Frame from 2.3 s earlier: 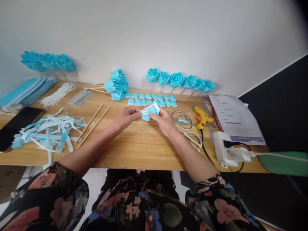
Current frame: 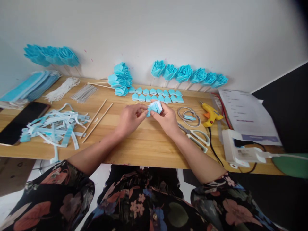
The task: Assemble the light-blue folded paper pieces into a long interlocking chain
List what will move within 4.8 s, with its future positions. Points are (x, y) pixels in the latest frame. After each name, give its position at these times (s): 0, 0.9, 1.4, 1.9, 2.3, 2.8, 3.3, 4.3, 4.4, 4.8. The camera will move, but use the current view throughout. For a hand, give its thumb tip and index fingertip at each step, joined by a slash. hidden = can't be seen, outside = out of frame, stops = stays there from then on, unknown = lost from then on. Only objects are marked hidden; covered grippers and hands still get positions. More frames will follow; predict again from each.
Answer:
left hand: (147, 111)/(148, 111) (147, 111)/(148, 113) (145, 110)/(145, 112) (145, 112)/(146, 111) (144, 112)/(147, 111) (132, 105)/(134, 107) (83, 112)/(84, 105) (143, 108)/(143, 110) (143, 106)/(143, 109) (146, 110)/(146, 111)

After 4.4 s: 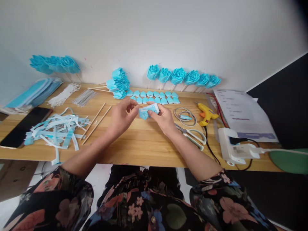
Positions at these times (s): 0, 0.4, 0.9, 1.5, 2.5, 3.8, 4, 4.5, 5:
large light-blue folded piece: (148, 110) (151, 110) (151, 110) (149, 111) (147, 113) (150, 113) (150, 113) (148, 112) (144, 120)
left hand: (139, 107)/(139, 110) (143, 111)/(143, 113) (143, 112)/(143, 114) (141, 109)/(141, 109) (142, 114)/(141, 117) (142, 114)/(143, 115) (141, 114)/(143, 114) (135, 112)/(136, 115) (65, 118)/(65, 119)
right hand: (148, 111)/(146, 104) (148, 112)/(146, 105) (147, 113)/(144, 107) (147, 113)/(145, 106) (146, 115)/(143, 105) (146, 116)/(142, 104) (146, 116)/(143, 105) (147, 114)/(146, 103) (145, 121)/(141, 106)

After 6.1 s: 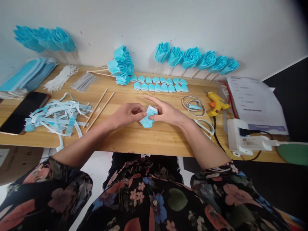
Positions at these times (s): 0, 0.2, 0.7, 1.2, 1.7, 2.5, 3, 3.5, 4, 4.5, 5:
large light-blue folded piece: (149, 117) (149, 116) (149, 106) (147, 114) stops
small light-blue folded piece: (137, 86) (137, 86) (137, 86) (137, 86) (137, 86) (132, 83) (139, 97) (143, 106) (143, 101) (142, 102) (143, 96)
left hand: (148, 115)/(144, 117) (147, 115)/(144, 116) (144, 105)/(140, 110) (132, 95)/(129, 104) (129, 92)/(129, 99) (130, 92)/(132, 100) (136, 93)/(136, 103) (142, 99)/(137, 109) (141, 102)/(137, 106) (139, 103)/(136, 106) (138, 97)/(134, 102)
right hand: (149, 118)/(142, 96) (149, 116)/(144, 95) (154, 104)/(151, 93) (160, 97)/(158, 101) (167, 81)/(162, 83) (138, 83)/(136, 86) (145, 99)/(143, 98) (145, 103)/(141, 95) (145, 103)/(142, 95) (148, 103)/(143, 94) (148, 100)/(145, 91)

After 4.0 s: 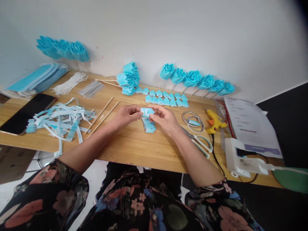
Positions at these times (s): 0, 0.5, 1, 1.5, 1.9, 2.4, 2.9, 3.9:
left hand: (144, 114)/(140, 117) (143, 115)/(139, 117) (142, 110)/(138, 113) (146, 116)/(145, 116) (145, 116)/(145, 116) (145, 117)/(145, 116) (144, 116)/(145, 117) (141, 108)/(142, 106)

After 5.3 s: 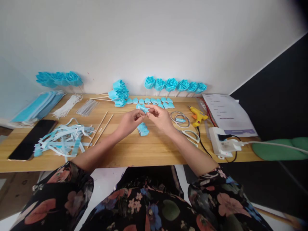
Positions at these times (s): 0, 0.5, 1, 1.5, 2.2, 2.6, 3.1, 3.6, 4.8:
small light-blue folded piece: (143, 109) (145, 114) (144, 116) (148, 112) (146, 114) (148, 111) (147, 106) (145, 111) (147, 110)
left hand: (144, 118)/(144, 118) (144, 121)/(144, 119) (144, 121)/(143, 121) (131, 115)/(129, 117) (129, 117)/(130, 111) (148, 111)/(144, 114) (146, 105)/(142, 110) (144, 106)/(142, 109) (146, 109)/(145, 110)
right hand: (147, 114)/(144, 107) (148, 119)/(146, 111) (147, 120)/(144, 113) (152, 114)/(151, 108) (150, 115)/(149, 109) (151, 113)/(150, 108) (150, 103)/(148, 101) (147, 110)/(146, 106) (148, 109)/(147, 108)

